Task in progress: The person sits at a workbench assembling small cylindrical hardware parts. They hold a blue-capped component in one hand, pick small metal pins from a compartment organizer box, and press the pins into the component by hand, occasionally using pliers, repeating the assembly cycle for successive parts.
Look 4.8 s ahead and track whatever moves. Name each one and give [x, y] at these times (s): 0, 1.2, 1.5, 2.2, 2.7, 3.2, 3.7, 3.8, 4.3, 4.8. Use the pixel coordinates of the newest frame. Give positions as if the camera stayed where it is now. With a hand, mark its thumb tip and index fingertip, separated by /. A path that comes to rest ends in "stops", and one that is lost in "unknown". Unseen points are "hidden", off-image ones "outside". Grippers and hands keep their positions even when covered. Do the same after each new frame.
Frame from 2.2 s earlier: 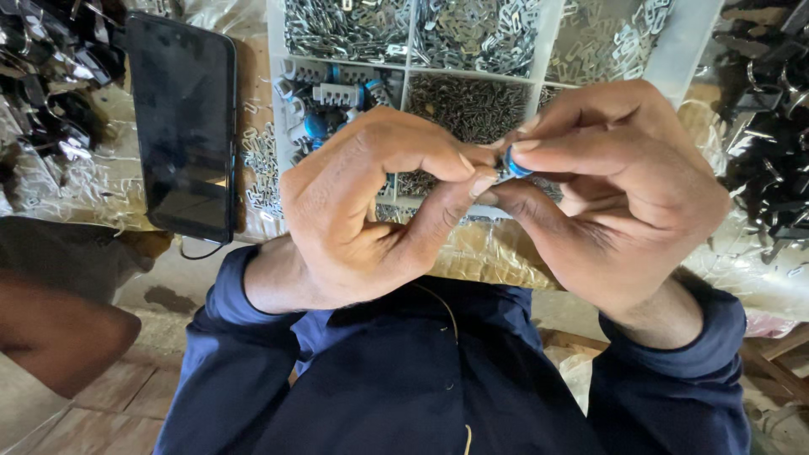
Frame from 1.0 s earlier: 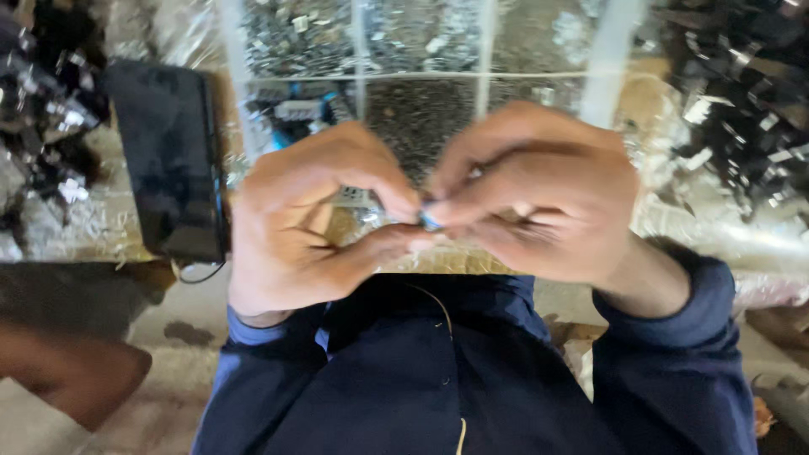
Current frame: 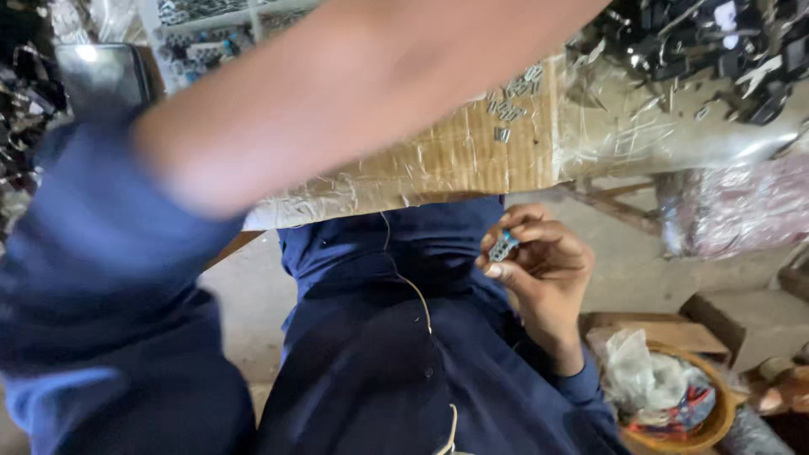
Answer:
blue-capped lock cylinder: [502, 246] [616, 150] [507, 227] [449, 250] [430, 237] [454, 245] [445, 240] [444, 243] [434, 274] [522, 245]
right hand: [492, 268]/[519, 239] [591, 163]/[635, 136] [494, 247]/[524, 210] [433, 268]/[449, 230] [424, 262]/[430, 225] [451, 265]/[452, 230] [441, 263]/[452, 222] [442, 265]/[449, 225] [447, 287]/[446, 252] [519, 272]/[533, 237]

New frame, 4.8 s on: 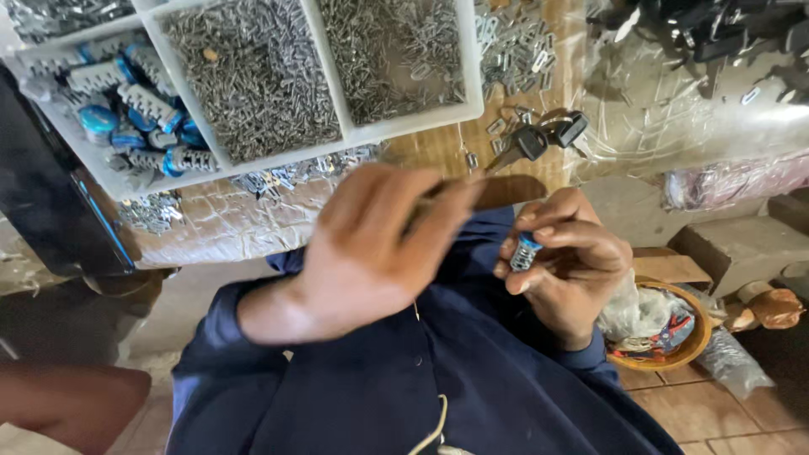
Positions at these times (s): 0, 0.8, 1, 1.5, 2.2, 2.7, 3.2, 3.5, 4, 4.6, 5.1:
blue-capped lock cylinder: [525, 252] [464, 253] [439, 255] [446, 253] [438, 252] [413, 293] [488, 253] [449, 244] [443, 244] [445, 246] [415, 265]
left hand: [469, 189]/[484, 150] [397, 245]/[401, 230] [422, 291]/[408, 284] [427, 271]/[434, 256] [422, 261]/[425, 250] [405, 308]/[389, 270] [259, 102]/[242, 69] [234, 124]/[228, 109] [256, 103]/[245, 95] [419, 273]/[405, 261] [411, 285]/[382, 274]
right hand: [522, 284]/[537, 241] [454, 278]/[473, 234] [441, 280]/[449, 236] [441, 279]/[448, 240] [436, 277]/[442, 235] [426, 317]/[422, 278] [492, 284]/[498, 236] [445, 271]/[458, 222] [435, 265]/[446, 221] [426, 274]/[452, 244] [420, 273]/[428, 258]

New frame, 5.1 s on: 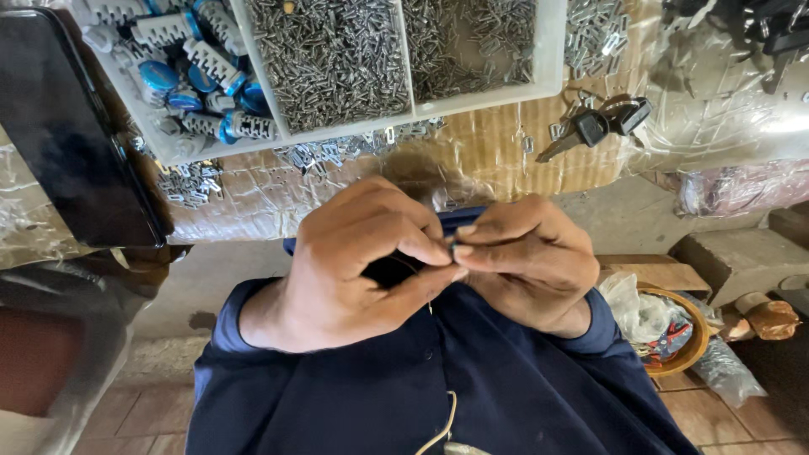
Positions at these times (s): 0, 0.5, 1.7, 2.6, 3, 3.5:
blue-capped lock cylinder: [454, 252] [529, 247] [465, 287] [477, 245] [421, 289] [424, 260]
left hand: [451, 271]/[425, 258] [439, 218]/[446, 208] [470, 288]/[468, 247] [369, 222]/[373, 217] [311, 240]/[309, 239] [360, 284]/[354, 285]
right hand: [455, 262]/[467, 246] [513, 266]/[542, 237] [478, 289]/[471, 260] [475, 264]/[483, 226] [421, 306]/[424, 272] [425, 281]/[426, 240]

